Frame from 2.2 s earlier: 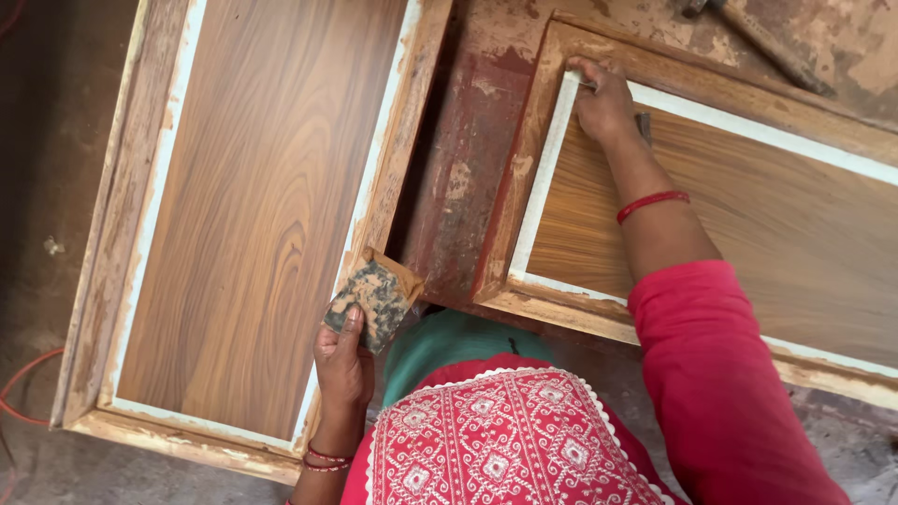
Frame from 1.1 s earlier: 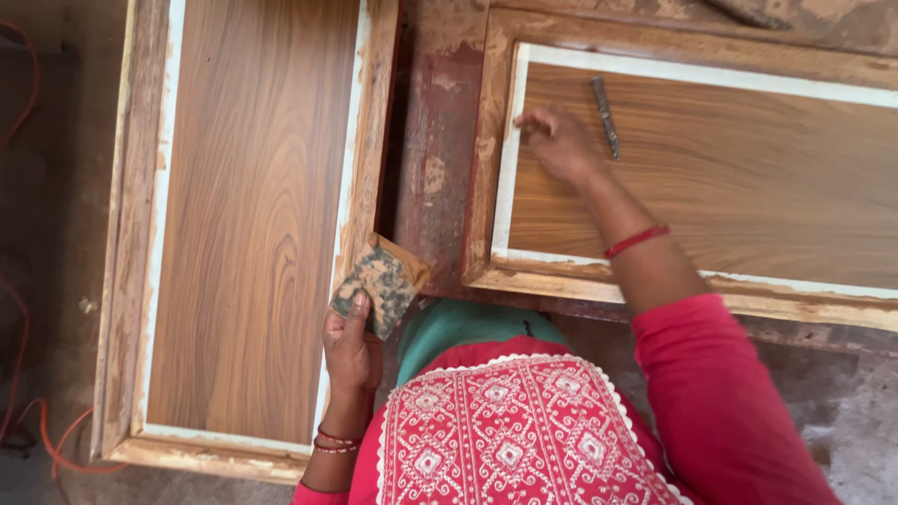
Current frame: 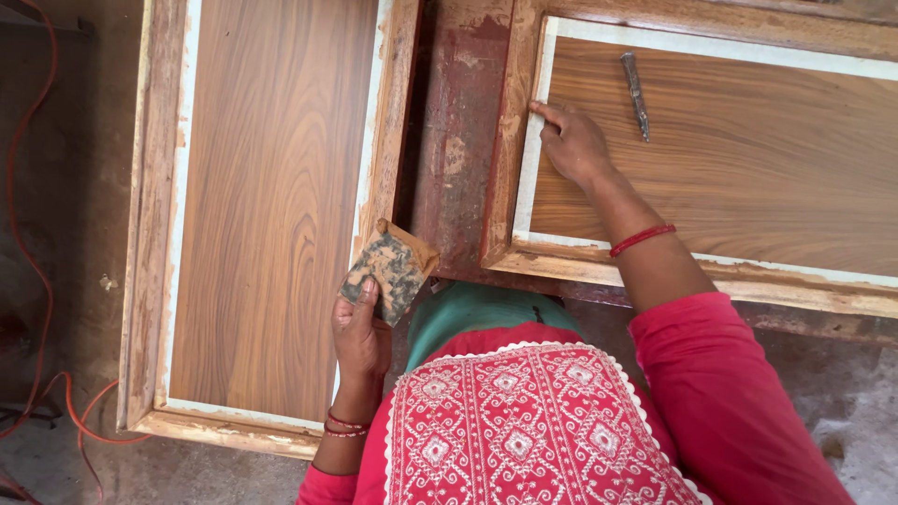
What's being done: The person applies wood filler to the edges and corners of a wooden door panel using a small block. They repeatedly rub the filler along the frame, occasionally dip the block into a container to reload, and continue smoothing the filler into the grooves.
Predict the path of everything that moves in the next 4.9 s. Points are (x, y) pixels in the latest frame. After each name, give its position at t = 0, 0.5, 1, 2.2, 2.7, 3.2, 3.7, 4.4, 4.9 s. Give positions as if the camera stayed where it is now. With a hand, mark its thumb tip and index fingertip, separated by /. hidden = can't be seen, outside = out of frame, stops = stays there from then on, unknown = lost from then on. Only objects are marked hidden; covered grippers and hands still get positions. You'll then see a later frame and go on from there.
flat metal scraper smeared with wood filler: (390, 272) (437, 245) (446, 251) (418, 259) (415, 263) (431, 256) stops
left hand: (368, 284)/(372, 265) (414, 253)/(421, 245) (431, 263)/(429, 238) (408, 272)/(412, 270) (400, 281)/(397, 266) (414, 272)/(414, 255) stops
right hand: (544, 127)/(530, 106) (536, 181)/(523, 167) (492, 283)/(478, 236) (525, 116)/(523, 97) (548, 139)/(528, 121) (542, 196)/(517, 172) (533, 231)/(511, 201) (531, 260)/(512, 221) (526, 257)/(506, 241)

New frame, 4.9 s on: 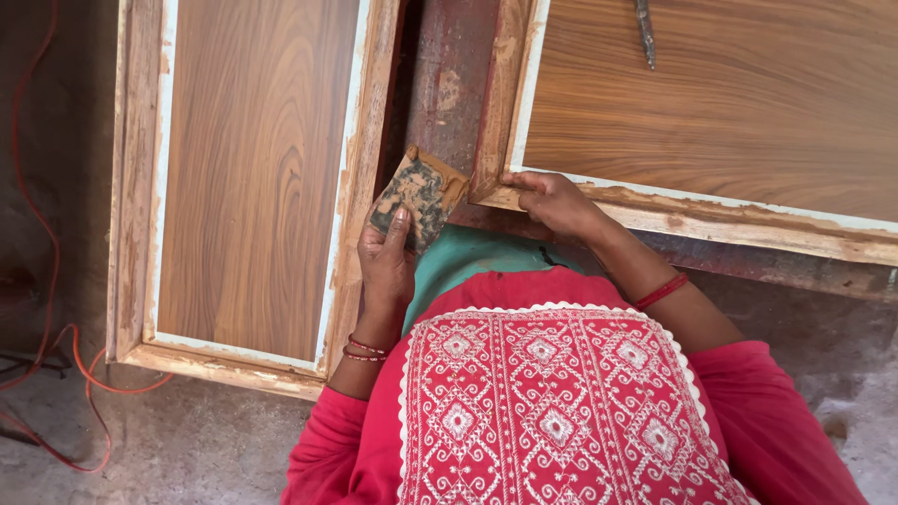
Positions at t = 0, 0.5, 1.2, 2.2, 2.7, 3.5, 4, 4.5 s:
flat metal scraper smeared with wood filler: (418, 199) (421, 204) (428, 187) (476, 187) (596, 173) (880, 212) (892, 242) (884, 286)
left hand: (402, 213)/(402, 194) (404, 213)/(408, 197) (412, 193)/(417, 177) (463, 200)/(461, 182) (584, 190)/(581, 172) (881, 229)/(861, 200) (890, 260)/(874, 238) (883, 310)/(866, 291)
right hand: (522, 204)/(503, 190) (542, 199)/(522, 175) (517, 228)/(506, 202) (807, 285)/(817, 257) outside outside outside outside

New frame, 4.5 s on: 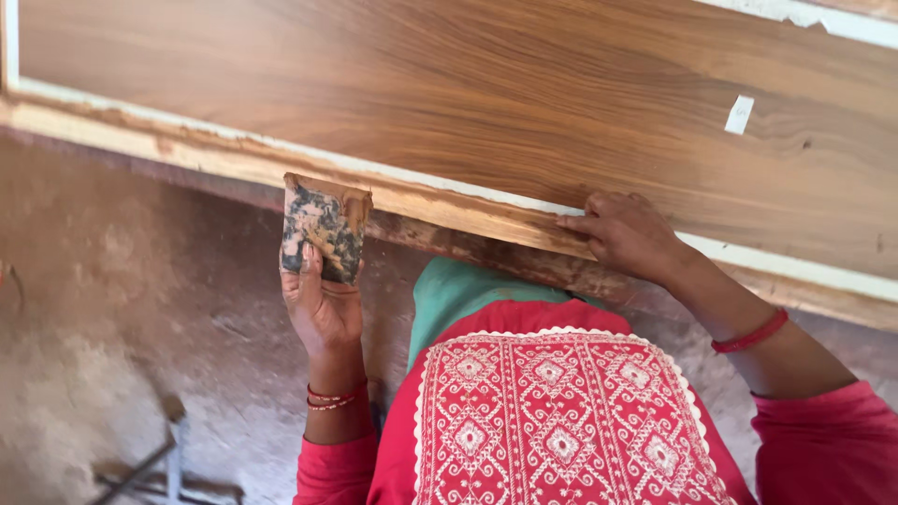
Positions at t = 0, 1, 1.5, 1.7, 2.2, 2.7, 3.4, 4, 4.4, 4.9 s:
flat metal scraper smeared with wood filler: (324, 229) (537, 290) (508, 294) (493, 297) (478, 281) (506, 351) (549, 408) (567, 424) (584, 425) (609, 424)
left hand: (308, 250)/(302, 232) (533, 309)/(518, 284) (502, 315)/(487, 294) (488, 317)/(471, 296) (467, 301)/(451, 280) (505, 372)/(490, 357) (549, 431)/(534, 413) (566, 446)/(547, 430) (582, 450)/(565, 433) (610, 448)/(591, 432)
right hand: (588, 237)/(559, 223) (616, 313)/(580, 270) (634, 248)/(604, 227) (620, 232)/(591, 209) (594, 218)/(562, 196) (613, 202)/(579, 214) (665, 219)/(637, 222) (694, 229)/(663, 222) (659, 221)/(628, 207) (684, 212)/(646, 214)

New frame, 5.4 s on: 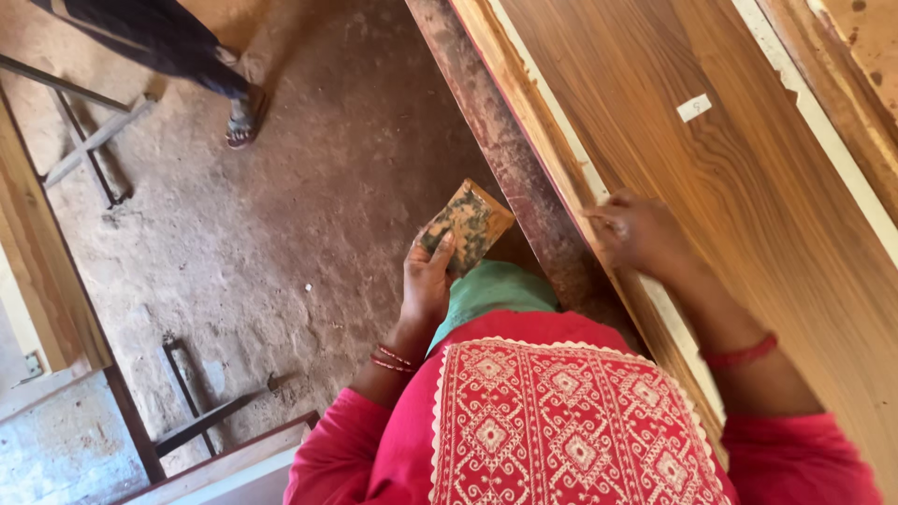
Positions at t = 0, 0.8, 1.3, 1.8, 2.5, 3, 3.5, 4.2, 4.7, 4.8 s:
flat metal scraper smeared with wood filler: (467, 227) (484, 234) (467, 234) (465, 239) (434, 266) (419, 308) (407, 340) (424, 355) (448, 355) (455, 340)
left hand: (448, 234)/(455, 222) (467, 250)/(462, 228) (454, 246)/(451, 227) (450, 254)/(446, 234) (420, 278)/(415, 262) (403, 323)/(399, 301) (391, 357)/(386, 335) (410, 371)/(407, 351) (433, 363)/(431, 343) (440, 355)/(438, 336)
right hand: (600, 234)/(587, 215) (533, 290)/(519, 239) (610, 226)/(601, 195) (583, 209)/(572, 180) (636, 232)/(604, 217) (673, 284)/(642, 266) (657, 280)/(651, 275) (640, 243)/(634, 225) (641, 260)/(627, 246) (647, 268)/(624, 247)

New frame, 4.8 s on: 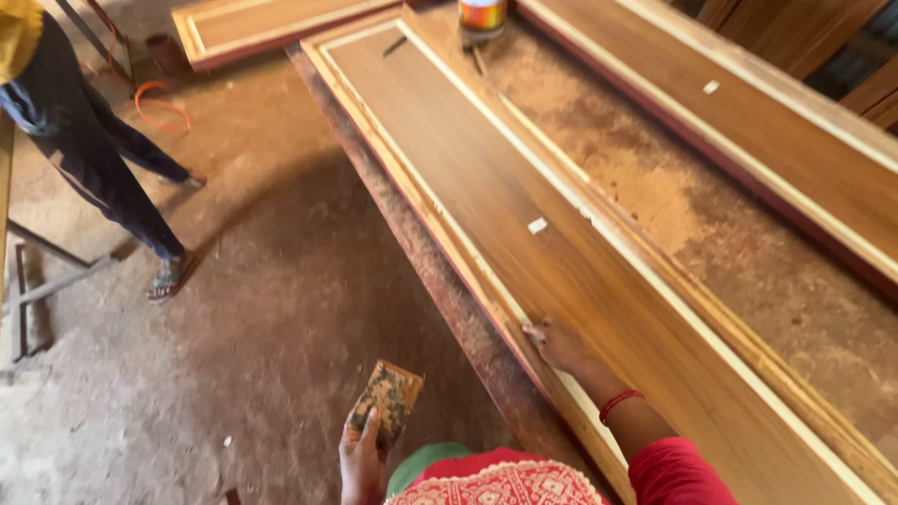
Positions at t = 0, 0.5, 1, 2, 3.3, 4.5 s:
flat metal scraper smeared with wood filler: (386, 401) (406, 393) (421, 391) (446, 394) (396, 427) (406, 444)
left hand: (372, 413)/(371, 400) (393, 401)/(394, 390) (408, 402)/(410, 388) (432, 403)/(429, 384) (387, 441)/(384, 426) (393, 460)/(396, 450)
right hand: (541, 344)/(523, 331) (551, 347)/(532, 342) (508, 398)/(490, 356) (497, 438)/(492, 376) (550, 372)/(540, 347) (547, 352)/(520, 341)

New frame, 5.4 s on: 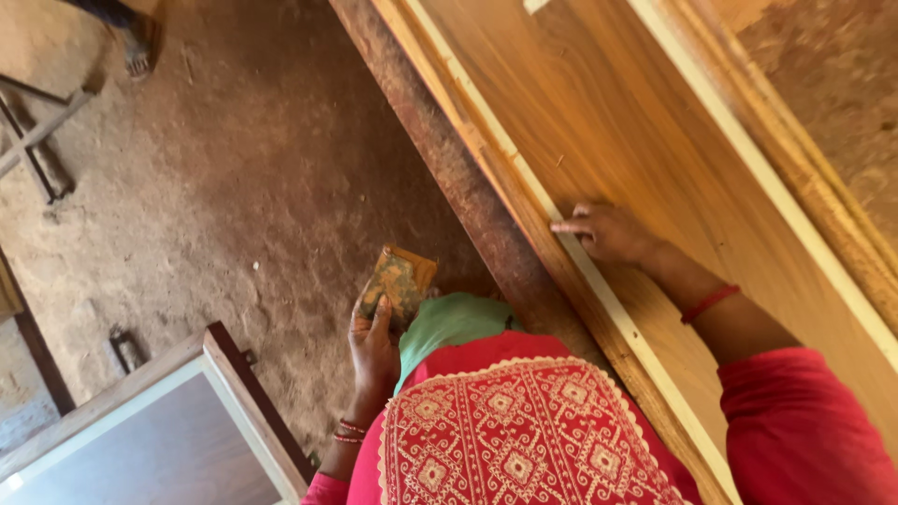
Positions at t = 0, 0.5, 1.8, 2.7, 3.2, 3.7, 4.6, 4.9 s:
flat metal scraper smeared with wood filler: (397, 288) (390, 274) (364, 270) (400, 293) (473, 326) (488, 366) (467, 367) (471, 362)
left hand: (383, 302)/(385, 286) (376, 293)/(372, 271) (355, 297)/(357, 283) (386, 303)/(386, 288) (458, 338)/(460, 319) (478, 383)/(474, 356) (454, 384)/(449, 361) (456, 379)/(453, 358)
right hand: (581, 236)/(552, 228) (581, 241)/(563, 227) (566, 246)/(572, 242) (615, 266)/(587, 250) (591, 339)/(568, 308) (540, 405)/(528, 358) (602, 286)/(585, 256) (587, 284)/(575, 253)

